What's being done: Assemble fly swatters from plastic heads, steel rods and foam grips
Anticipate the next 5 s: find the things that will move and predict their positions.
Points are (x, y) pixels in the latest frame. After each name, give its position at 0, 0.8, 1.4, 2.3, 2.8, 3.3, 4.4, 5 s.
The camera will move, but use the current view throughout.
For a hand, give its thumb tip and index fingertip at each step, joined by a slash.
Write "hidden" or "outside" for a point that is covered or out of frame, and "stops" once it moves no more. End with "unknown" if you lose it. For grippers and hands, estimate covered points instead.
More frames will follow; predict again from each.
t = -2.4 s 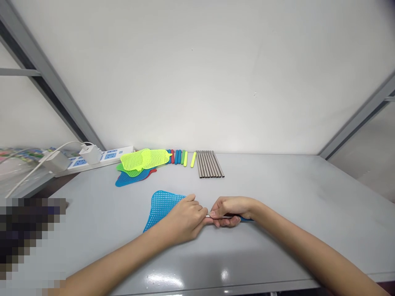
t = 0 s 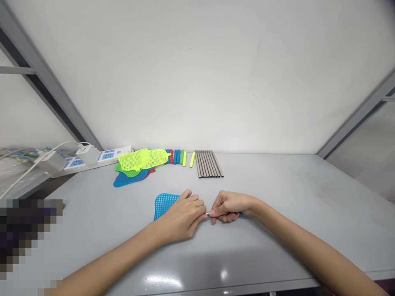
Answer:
blue fly swatter with steel rod and blue grip: (207, 214) (204, 211) (206, 208) (209, 217) (205, 211) (202, 198) (200, 199) (202, 185)
left hand: (206, 214)/(201, 223) (202, 214)/(194, 219) (203, 211)/(195, 219) (208, 221)/(201, 228) (208, 215)/(197, 219) (199, 202)/(191, 209) (200, 202)/(192, 208) (180, 170)/(176, 168)
right hand: (211, 217)/(214, 224) (216, 222)/(212, 221) (216, 212)/(228, 208) (208, 216)/(222, 225) (212, 207)/(213, 221) (224, 196)/(223, 203) (220, 196)/(220, 204) (225, 178)/(230, 192)

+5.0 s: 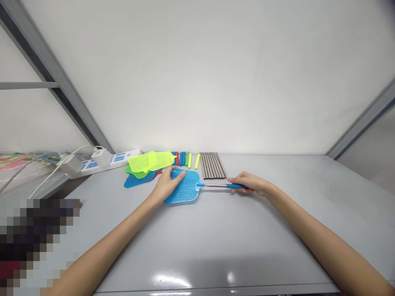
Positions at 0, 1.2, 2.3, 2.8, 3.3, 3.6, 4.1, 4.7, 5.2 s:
blue fly swatter with steel rod and blue grip: (207, 186) (207, 189) (207, 183) (220, 173) (226, 175) (230, 175) (243, 164) (265, 169) (263, 170)
left hand: (185, 171)/(181, 170) (187, 174)/(180, 169) (184, 168)/(178, 162) (188, 173)/(185, 164) (193, 178)/(190, 169) (195, 181)/(195, 178) (192, 182)/(194, 182) (179, 175)/(178, 171) (173, 175)/(169, 170)
right hand: (229, 179)/(234, 193) (230, 191)/(231, 200) (233, 183)/(232, 192) (246, 179)/(243, 189) (255, 189)/(248, 184) (257, 183)/(251, 182) (260, 171)/(258, 175) (282, 173)/(284, 178) (273, 168)/(270, 173)

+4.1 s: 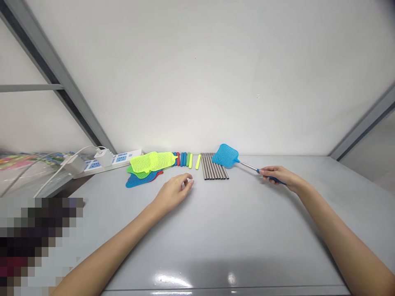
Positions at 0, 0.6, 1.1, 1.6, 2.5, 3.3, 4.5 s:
blue fly swatter with steel rod and blue grip: (243, 164) (266, 169) (264, 171) (261, 169) (265, 171) stops
neon yellow swatter head: (162, 160) (162, 160) (161, 159) (161, 158) (187, 156) (206, 184) (210, 215)
steel rod: (224, 170) (224, 170) (224, 170) (224, 170) (224, 170) (229, 165) (246, 180)
left hand: (193, 182)/(194, 182) (179, 175)/(179, 171) (174, 175)/(170, 170) (172, 174)/(166, 166) (182, 172)/(187, 167) (196, 188)/(209, 185) (214, 241)/(220, 199)
right hand: (260, 172)/(259, 175) (283, 174)/(285, 179) (273, 169)/(271, 173) (266, 170)/(264, 171) (253, 169)/(249, 170) (237, 177)/(236, 182) (253, 185)/(258, 188)

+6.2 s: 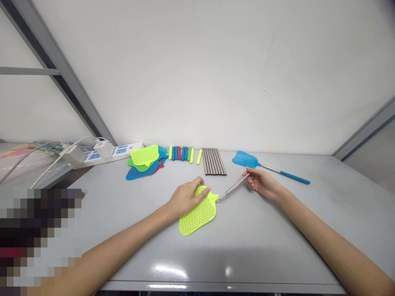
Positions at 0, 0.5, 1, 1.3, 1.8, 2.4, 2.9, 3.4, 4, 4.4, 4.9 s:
neon yellow swatter head: (198, 211) (198, 212) (197, 213) (196, 212) (197, 213) (197, 213) (198, 212) (198, 210) (193, 201) (192, 189) (192, 187)
steel rod: (235, 186) (235, 187) (235, 188) (234, 186) (235, 186) (235, 185) (235, 184) (235, 182) (233, 178) (233, 176) (233, 174)
left hand: (209, 188)/(204, 190) (209, 189)/(204, 195) (210, 189)/(204, 197) (210, 189)/(204, 197) (210, 189)/(204, 197) (209, 189)/(203, 197) (208, 187)/(200, 196) (206, 186)/(199, 194) (191, 185)/(199, 183) (192, 174)/(196, 170) (185, 178)/(190, 169)
right hand: (247, 168)/(245, 175) (246, 168)/(244, 175) (246, 168)/(244, 175) (246, 168)/(244, 174) (247, 167)/(246, 174) (248, 166)/(245, 173) (251, 165)/(247, 172) (252, 166)/(249, 172) (252, 167)/(248, 170) (254, 166)/(250, 170) (254, 165)/(249, 167)

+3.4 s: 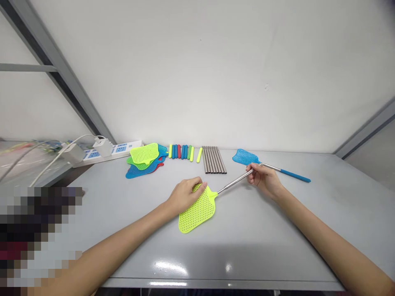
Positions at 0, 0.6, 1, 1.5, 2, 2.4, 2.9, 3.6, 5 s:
neon yellow swatter head: (197, 208) (193, 199) (191, 187) (192, 186) (192, 177) (196, 182) stops
steel rod: (235, 181) (233, 176) (233, 174) (233, 172) (234, 169) (237, 169) (238, 171) (236, 171) (238, 169)
left hand: (206, 184)/(199, 193) (191, 183)/(199, 181) (192, 172)/(196, 168) (185, 177)/(190, 168) (187, 168)/(193, 165) (195, 172)/(202, 170) (199, 176)/(205, 175) stops
right hand: (252, 164)/(249, 170) (252, 165)/(248, 169) (254, 165)/(250, 168) (255, 163)/(249, 166) (256, 162)/(251, 164) (258, 161)/(253, 163) (257, 162)/(253, 165) (253, 163)/(248, 166) (258, 160)/(254, 163)

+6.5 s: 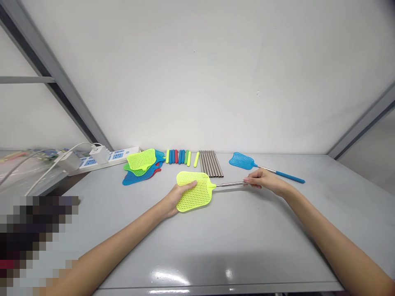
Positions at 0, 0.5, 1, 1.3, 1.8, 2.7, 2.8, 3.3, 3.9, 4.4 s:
steel rod: (233, 184) (232, 185) (231, 185) (232, 186) (232, 186) (229, 189) (230, 190) stops
right hand: (245, 181)/(246, 188) (242, 182)/(245, 191) (240, 182)/(243, 191) (243, 182)/(244, 191) (242, 187)/(244, 193) (238, 189)/(241, 198) (237, 189)/(241, 199) (237, 189)/(240, 199) (238, 190)/(242, 200) (238, 191)/(243, 202)

